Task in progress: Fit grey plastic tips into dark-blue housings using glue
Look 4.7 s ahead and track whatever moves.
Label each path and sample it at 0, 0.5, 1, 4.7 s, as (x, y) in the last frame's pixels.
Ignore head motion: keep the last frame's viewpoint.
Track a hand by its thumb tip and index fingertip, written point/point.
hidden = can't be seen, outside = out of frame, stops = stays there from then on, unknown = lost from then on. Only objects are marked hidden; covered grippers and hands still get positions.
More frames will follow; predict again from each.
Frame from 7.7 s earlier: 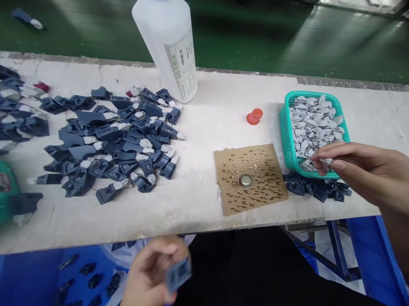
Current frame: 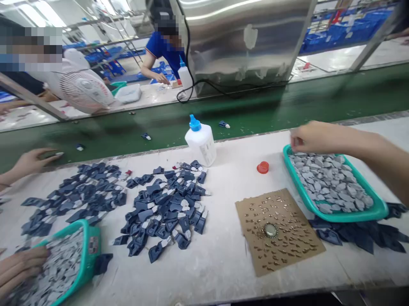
dark-blue plastic housing: hidden hidden outside (219, 139)
grey plastic tip: hidden hidden (330, 201) (222, 138)
right hand: (282, 146)/(293, 145) (323, 202)/(317, 197) (335, 203)/(326, 197) (325, 194)/(320, 195)

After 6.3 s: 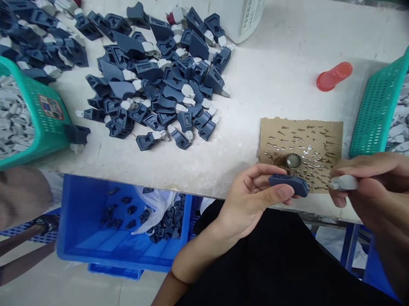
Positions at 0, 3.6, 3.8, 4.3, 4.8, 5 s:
dark-blue plastic housing: hidden hidden hidden (242, 193) (285, 181) (266, 172)
grey plastic tip: hidden hidden hidden outside (336, 184) (340, 177)
right hand: (337, 179)/(337, 171) (371, 144)/(362, 148) (374, 144)/(369, 142) outside (339, 187)/(332, 167) (345, 178)/(324, 174)

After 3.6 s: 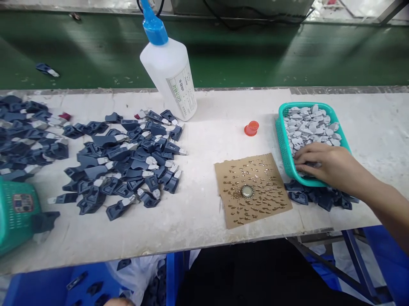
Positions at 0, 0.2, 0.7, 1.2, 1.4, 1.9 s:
dark-blue plastic housing: hidden hidden (199, 241) (225, 220) (216, 215) (214, 214)
grey plastic tip: hidden hidden (309, 178) (271, 209) (267, 204) (269, 201)
right hand: (294, 166)/(295, 169) (296, 166)/(296, 164) (306, 183)/(302, 169) (272, 211)/(265, 196) (268, 205)/(261, 203) (264, 203)/(271, 199)

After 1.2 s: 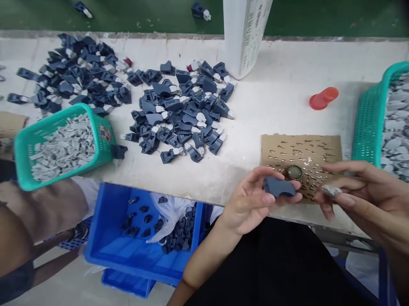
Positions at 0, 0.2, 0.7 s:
dark-blue plastic housing: (279, 187) (264, 180) (262, 178)
grey plastic tip: (331, 192) (331, 185) (332, 183)
left hand: (277, 195)/(272, 172) (250, 173)/(266, 173) (262, 182)/(261, 172)
right hand: (333, 194)/(326, 177) (334, 185)/(319, 183) (325, 184)/(333, 182)

